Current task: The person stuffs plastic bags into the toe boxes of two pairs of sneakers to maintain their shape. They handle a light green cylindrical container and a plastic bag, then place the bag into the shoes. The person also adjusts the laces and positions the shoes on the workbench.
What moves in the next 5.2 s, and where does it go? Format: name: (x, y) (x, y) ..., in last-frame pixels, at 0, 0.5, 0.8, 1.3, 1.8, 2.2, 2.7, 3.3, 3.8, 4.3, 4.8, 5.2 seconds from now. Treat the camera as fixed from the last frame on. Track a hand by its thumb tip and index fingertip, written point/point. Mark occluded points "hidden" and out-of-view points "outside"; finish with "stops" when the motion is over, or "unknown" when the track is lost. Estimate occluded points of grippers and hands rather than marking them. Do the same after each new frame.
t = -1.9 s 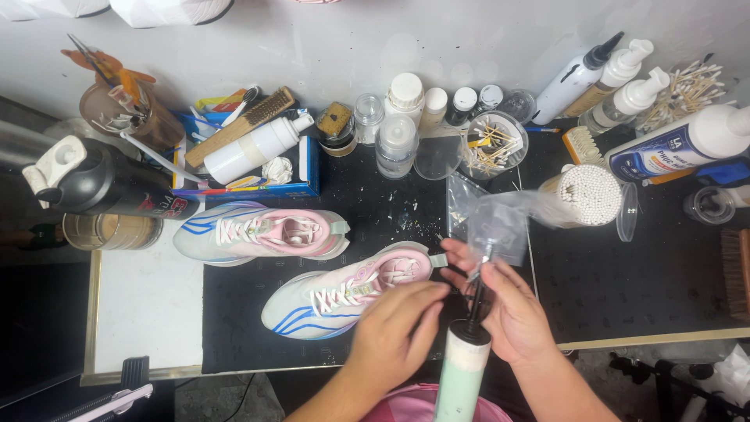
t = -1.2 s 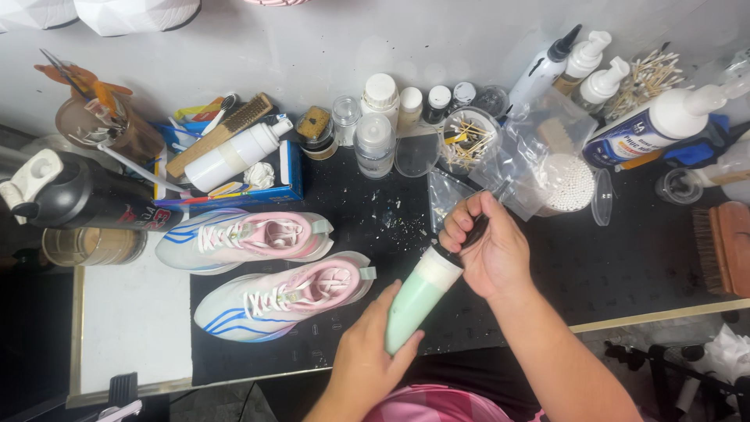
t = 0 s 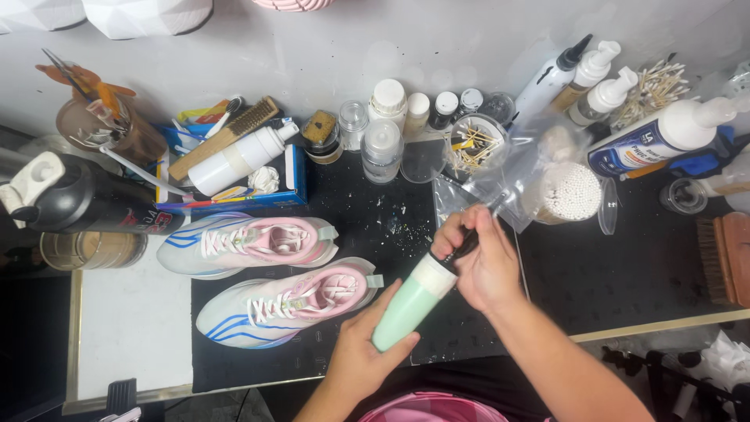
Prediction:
light green hand air pump: (416, 301) (430, 305) (425, 308) (427, 309) (411, 314) (420, 306) (432, 292) (444, 308) (444, 307) (443, 309) (447, 306) (454, 305)
clear inflatable plastic bag: (541, 164) (550, 183) (625, 148) (614, 167) (585, 168) (577, 175) (514, 203) (502, 210) (500, 207) (500, 212) (517, 197) (572, 194)
small flat clear zip bag: (455, 202) (455, 202) (455, 202) (455, 202) (455, 202) (455, 202) (455, 202) (455, 202) (455, 202) (455, 202) (455, 202) (495, 186)
left hand: (415, 342)/(398, 286) (424, 344)/(407, 287) (425, 344)/(407, 286) (424, 344)/(409, 286) (414, 344)/(397, 289) (418, 344)/(402, 286) (432, 322)/(417, 257) (454, 315)/(449, 258) (454, 314)/(449, 255) (455, 319)/(444, 258) (460, 324)/(434, 266) (452, 322)/(457, 268)
right hand: (505, 201)/(490, 221) (529, 210)/(507, 227) (566, 179)/(543, 198) (563, 193)/(537, 210) (544, 190)/(519, 206) (553, 191)/(533, 206) (493, 226)/(472, 236) (519, 208)/(498, 182) (511, 211)/(499, 178) (475, 235)/(459, 244) (479, 233)/(466, 251) (556, 209)/(525, 185)

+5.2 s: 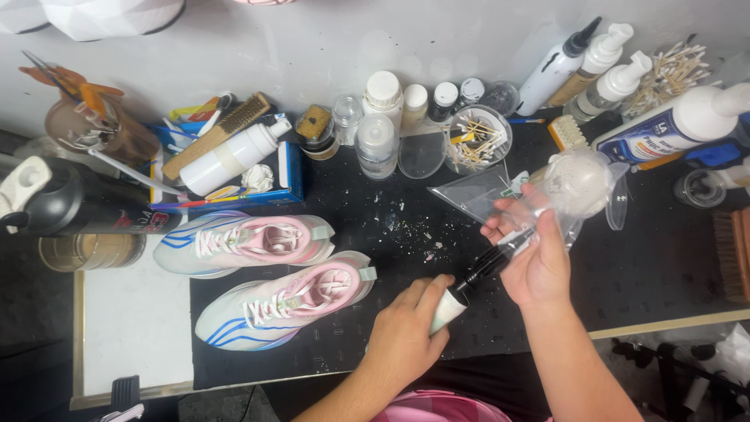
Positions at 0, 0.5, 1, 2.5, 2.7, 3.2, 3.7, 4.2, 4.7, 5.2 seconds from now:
light green hand air pump: (449, 307) (454, 297) (422, 240) (423, 216) stops
clear inflatable plastic bag: (568, 193) (655, 200) (635, 215) (390, 241) (385, 245) (380, 247) (355, 272) (333, 299) (324, 312) (305, 332)
white and pink sneaker with blue stripes: (284, 304) (284, 304) (284, 304) (284, 304) (284, 304) (298, 294) (277, 310) (290, 311) (296, 301) (298, 302)
small flat clear zip bag: (475, 195) (502, 180) (490, 172) (461, 183) stops
left hand: (445, 325)/(449, 271) (487, 298)/(481, 240) (488, 216)/(503, 177) (312, 322)/(305, 301) (298, 318)/(293, 303) (176, 311)/(183, 301) (210, 350)/(192, 331) (225, 317)/(220, 306) (308, 308)/(271, 301) (297, 318)/(280, 322)
right hand: (551, 209)/(520, 184) (644, 204)/(611, 178) (589, 237)/(604, 210) (405, 268)/(411, 226) (401, 271)/(404, 231) (398, 272)/(396, 226) (382, 296)/(383, 242) (358, 313)/(341, 275) (344, 325)/(327, 280) (327, 352)/(291, 315)

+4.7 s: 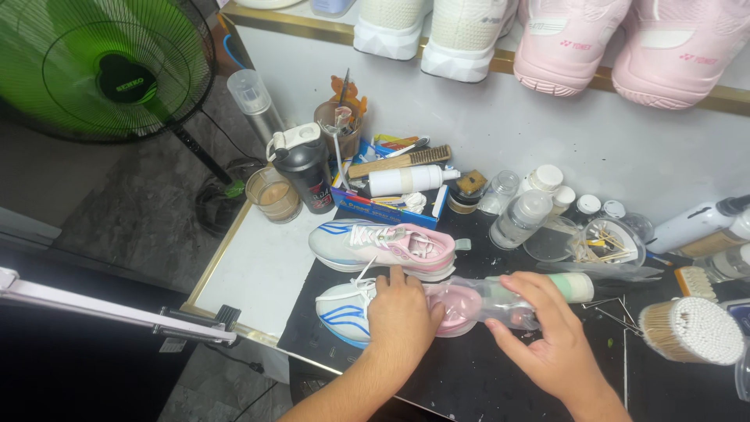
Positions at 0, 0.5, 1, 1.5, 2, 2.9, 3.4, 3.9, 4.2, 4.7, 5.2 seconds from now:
clear inflatable plastic bag: (486, 304) (465, 312) (457, 313) (453, 310) hidden hidden hidden hidden hidden hidden hidden
white and pink sneaker with blue stripes: (398, 311) (398, 312) (400, 312) (400, 313) (405, 313) (401, 316) (403, 317) (406, 318) (411, 319) (412, 317) (411, 313)
left hand: (438, 309)/(410, 290) (425, 313)/(406, 310) (425, 302)/(414, 298) (427, 305)/(417, 310) (437, 303)/(424, 303) (328, 291)/(355, 282) (330, 287)/(358, 280) (332, 282)/(358, 278) (338, 286)/(361, 281) (343, 281)/(359, 278) (339, 278)/(359, 276)
right hand: (493, 323)/(507, 278) (473, 337)/(463, 293) (451, 325)/(454, 283) (445, 336)/(455, 313) (434, 343)/(439, 318) (415, 305)/(395, 283) (419, 310)/(404, 288) (428, 312)/(414, 294) (430, 319)/(423, 291) (434, 317)/(423, 286) (417, 314)/(406, 293)

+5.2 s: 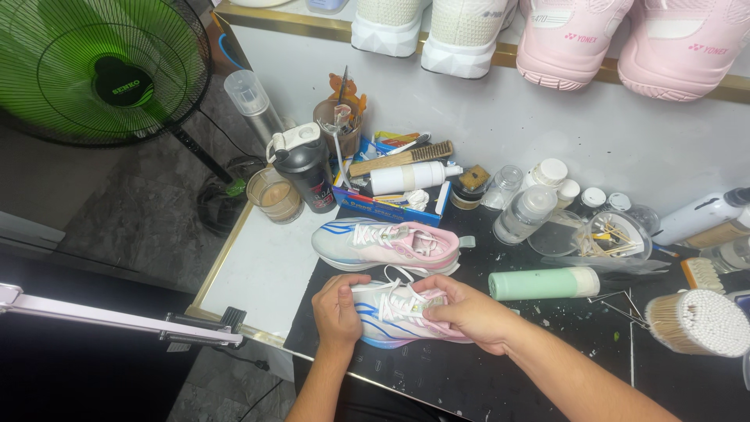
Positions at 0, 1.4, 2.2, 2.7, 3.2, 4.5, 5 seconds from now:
left hand: (345, 282)/(364, 278) (357, 274)/(363, 273) (396, 300)/(394, 285) (454, 305)/(462, 286) (461, 327)/(465, 315) (499, 331)/(495, 317) (462, 315)/(457, 303)
right hand: (424, 315)/(412, 294) (466, 351)/(462, 316) (468, 326)/(461, 302) (443, 316)/(434, 292) (543, 305)/(535, 286) (535, 307)/(530, 302) (482, 327)/(474, 319)

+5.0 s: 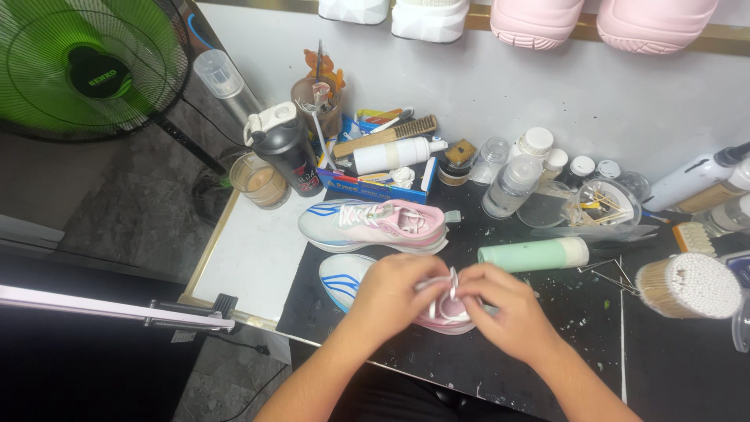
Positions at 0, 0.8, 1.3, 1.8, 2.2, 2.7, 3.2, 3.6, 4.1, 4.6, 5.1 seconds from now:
white and pink sneaker with blue stripes: (398, 293) (401, 295) (397, 299) (393, 296) (402, 294) (397, 293) (401, 300) (406, 301) (411, 318) (352, 287) (354, 290)
left hand: (445, 291)/(440, 279) (431, 349)/(434, 314) (439, 301)/(433, 293) (439, 306)/(430, 300) (430, 313)/(434, 292) (442, 348)/(441, 310) (446, 320)/(444, 308) (455, 332)/(454, 321) (341, 290)/(334, 271) (293, 254)/(286, 245) (315, 248)/(298, 238)
right hand: (467, 301)/(459, 294) (456, 340)/(451, 313) (460, 336)/(466, 305) (465, 330)/(454, 315) (470, 299)/(470, 292) (450, 360)/(445, 317) (458, 353)/(460, 303) (447, 353)/(466, 300) (457, 361)/(474, 310) (425, 268)/(416, 240) (409, 301)/(403, 260)

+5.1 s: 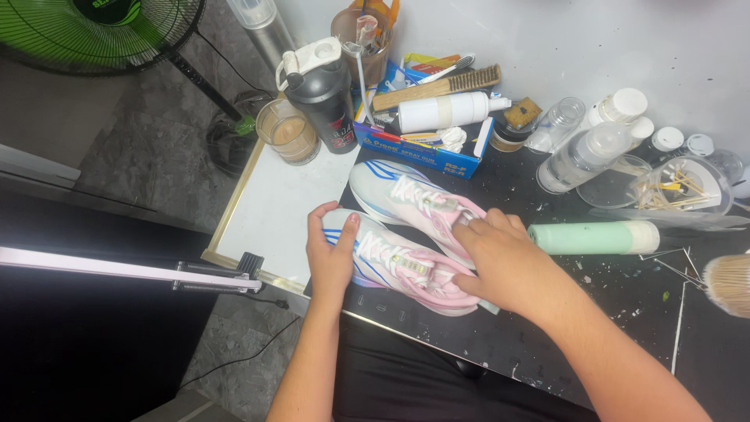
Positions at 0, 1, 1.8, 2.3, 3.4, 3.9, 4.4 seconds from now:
white and pink sneaker with blue stripes: (398, 265) (421, 298) (478, 306) outside outside outside outside
white and pink sneaker with blue stripes: (422, 209) (447, 235) (488, 231) outside outside outside hidden
left hand: (356, 214)/(336, 202) (433, 243)/(430, 202) (348, 231)/(358, 215) (492, 279)/(496, 280) (478, 275)/(479, 283) (487, 277)/(485, 281) (495, 282)/(488, 284)
right hand: (462, 283)/(457, 236) (486, 287)/(480, 269) (575, 309)/(571, 289) outside outside outside unknown

